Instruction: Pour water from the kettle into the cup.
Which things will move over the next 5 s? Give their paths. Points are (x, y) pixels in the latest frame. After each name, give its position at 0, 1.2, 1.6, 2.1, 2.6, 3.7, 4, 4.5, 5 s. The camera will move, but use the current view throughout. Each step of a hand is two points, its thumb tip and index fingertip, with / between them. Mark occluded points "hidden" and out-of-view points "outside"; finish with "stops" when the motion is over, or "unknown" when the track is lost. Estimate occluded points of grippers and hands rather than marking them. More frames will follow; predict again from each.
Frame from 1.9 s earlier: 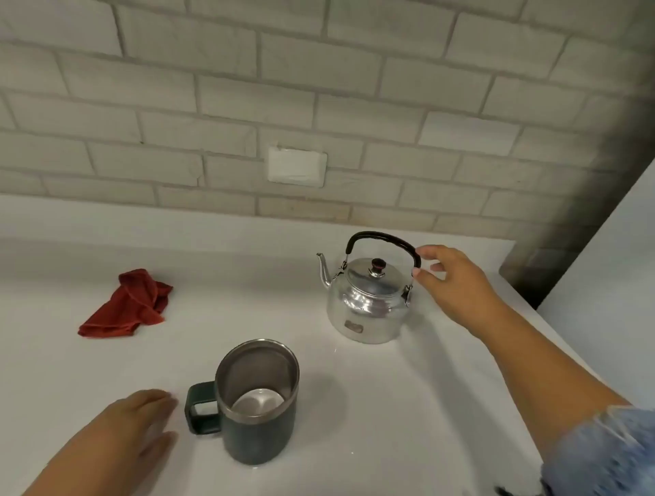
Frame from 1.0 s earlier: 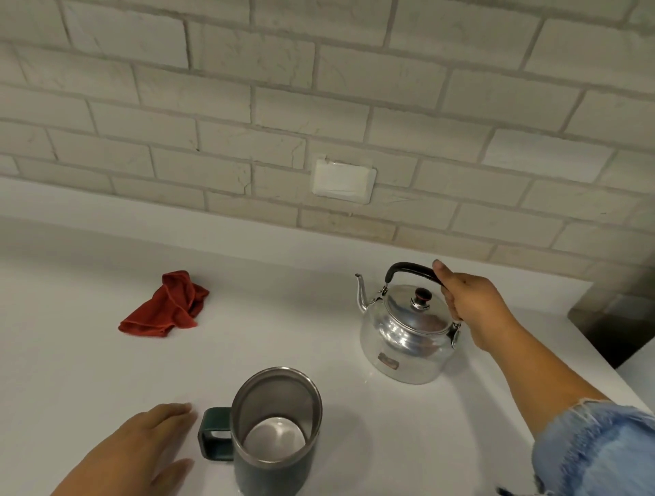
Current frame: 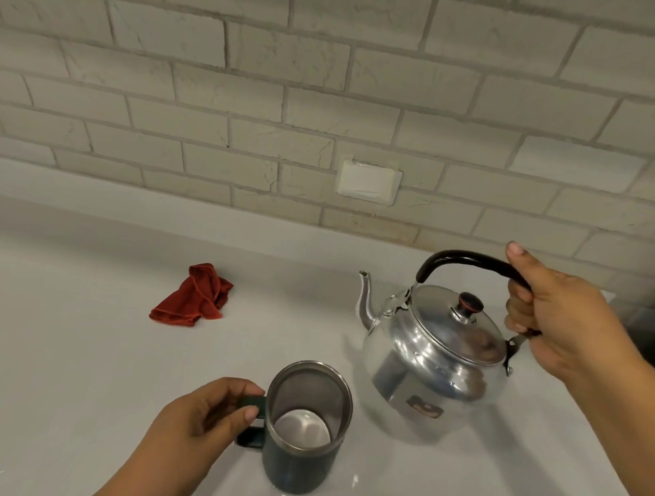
silver kettle with black handle: (438, 360) (492, 466) (503, 472) (516, 475) (510, 476) (519, 484) (523, 485) (528, 485) (533, 485)
right hand: (512, 248)/(520, 292) (507, 321)/(584, 362) (511, 323)/(580, 367) (514, 320)/(586, 368) (502, 321)/(584, 370) (481, 322)/(583, 374) (485, 326)/(587, 378) (483, 326)/(581, 377) (484, 324)/(581, 375)

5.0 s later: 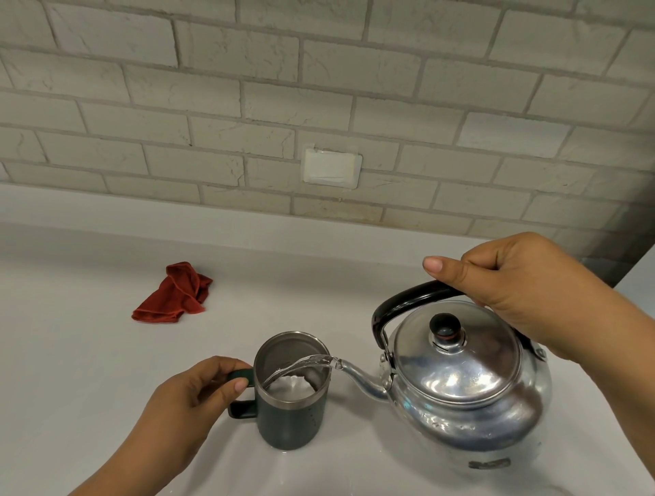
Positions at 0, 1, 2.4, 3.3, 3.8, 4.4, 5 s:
silver kettle with black handle: (468, 386) (472, 387) (471, 387) (450, 361) (465, 324) (451, 286) (444, 278)
left hand: (242, 385)/(252, 378) (242, 384)/(253, 378) (242, 384)/(253, 378) (242, 386)/(252, 381) (231, 383)/(244, 376) (225, 363)/(238, 356) (220, 363)/(237, 341)
right hand: (421, 268)/(499, 298) (421, 274)/(498, 300) (421, 276)/(499, 302) (475, 238)/(513, 276) (493, 212)/(515, 254) (475, 204)/(489, 236) (467, 212)/(477, 232)

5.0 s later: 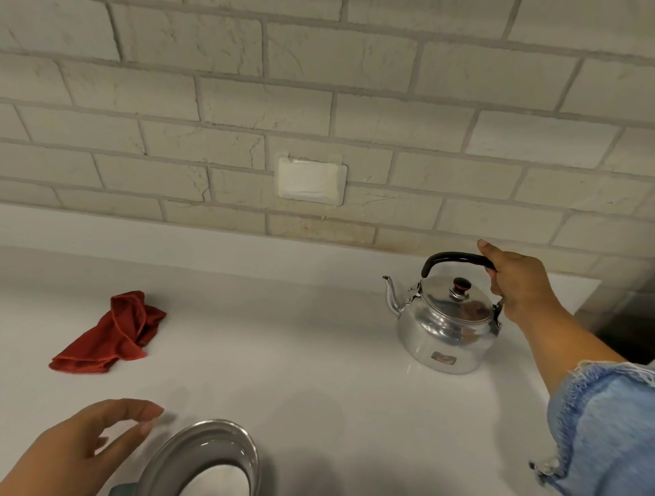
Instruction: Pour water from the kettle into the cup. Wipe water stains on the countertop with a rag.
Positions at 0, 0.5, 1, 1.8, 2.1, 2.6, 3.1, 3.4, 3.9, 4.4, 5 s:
silver kettle with black handle: (448, 323) (447, 323) (442, 313) stops
red rag: (112, 334) (112, 334) (112, 334) (112, 334) (112, 336) (72, 386) outside hidden outside outside outside
left hand: (141, 440)/(162, 413) (155, 436)/(167, 409) (134, 467)/(144, 432) (125, 385)/(128, 348) (103, 388)/(102, 361) (29, 359)/(25, 358) outside unknown
right hand: (478, 238)/(491, 266) (449, 336)/(500, 325) (427, 333)/(471, 314) (354, 388)/(348, 379) (321, 444)/(309, 439) outside outside outside outside outside outside

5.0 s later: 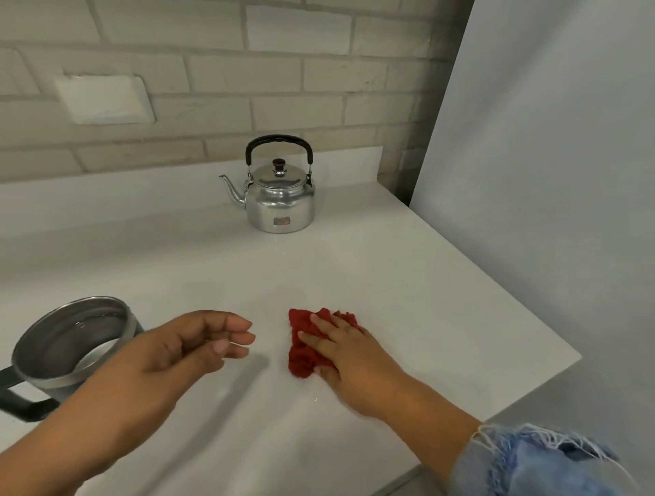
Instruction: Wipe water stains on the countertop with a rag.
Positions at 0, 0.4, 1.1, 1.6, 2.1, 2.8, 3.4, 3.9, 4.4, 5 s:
red rag: (317, 340) (319, 310) (272, 292) (233, 322) (310, 276) (266, 264) (210, 370) (201, 401) (201, 446) (136, 468)
left hand: (220, 353)/(247, 325) (158, 367)/(187, 334) outside/(26, 351) outside outside outside/(22, 387) outside/(11, 372) outside outside outside
right hand: (313, 363)/(299, 329) (310, 330)/(303, 301) (278, 296)/(256, 285) (242, 339)/(214, 323) (305, 272)/(294, 253) (258, 269)/(250, 252) (211, 370)/(181, 365) (186, 439)/(159, 410) (189, 474)/(162, 451) outside/(109, 455)

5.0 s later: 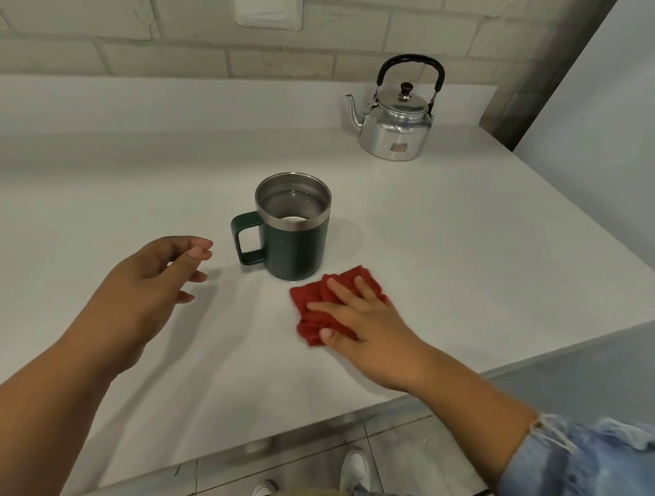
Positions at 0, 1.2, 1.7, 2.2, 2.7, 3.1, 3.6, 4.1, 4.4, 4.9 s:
dark green steel mug: (293, 226) (266, 200) (273, 188) (274, 180) stops
red rag: (335, 304) (313, 273) (351, 251) (344, 227) (332, 274) (274, 284) (253, 294) (254, 324) (330, 292) (392, 310)
left hand: (197, 247)/(214, 242) (223, 188)/(227, 216) (231, 177)/(238, 203) (228, 163)/(240, 186) (144, 211)/(165, 220) (142, 253)/(166, 262) (106, 261)/(139, 271) (101, 282)/(131, 291) (88, 303)/(119, 311) (119, 430)/(127, 399)
right hand: (318, 324)/(303, 296) (311, 290)/(292, 267) (343, 267)/(329, 244) (333, 241)/(327, 220) (323, 270)/(304, 255) (271, 270)/(272, 244) (226, 320)/(209, 292) (236, 349)/(213, 318) (316, 308)/(308, 277) (377, 335)/(365, 300)

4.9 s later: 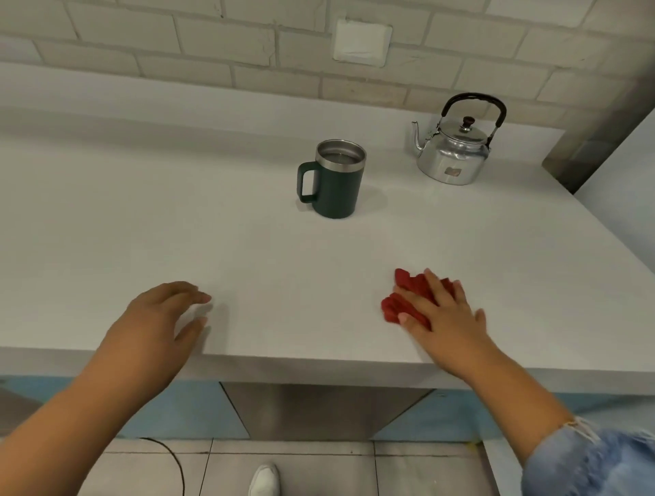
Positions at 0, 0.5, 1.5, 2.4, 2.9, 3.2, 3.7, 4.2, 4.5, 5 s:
red rag: (416, 297) (374, 309) (161, 294) (396, 287) (277, 303) (377, 278) (329, 248) (402, 239) (431, 226) (347, 224)
left hand: (200, 321)/(207, 304) (203, 345)/(210, 316) (87, 348)/(88, 320) (184, 309)/(190, 288) (214, 311)/(218, 290) (235, 281)/(237, 271) (267, 205)/(271, 201) (309, 162)/(308, 175) (310, 152)/(310, 163) (273, 153)/(277, 160)
right hand: (399, 314)/(394, 285) (366, 329)/(358, 295) (130, 321)/(124, 291) (439, 260)/(442, 233) (253, 323)/(247, 287) (369, 280)/(364, 257) (315, 245)/(320, 225) (393, 237)/(396, 222) (417, 221)/(426, 210) (333, 220)/(345, 205)

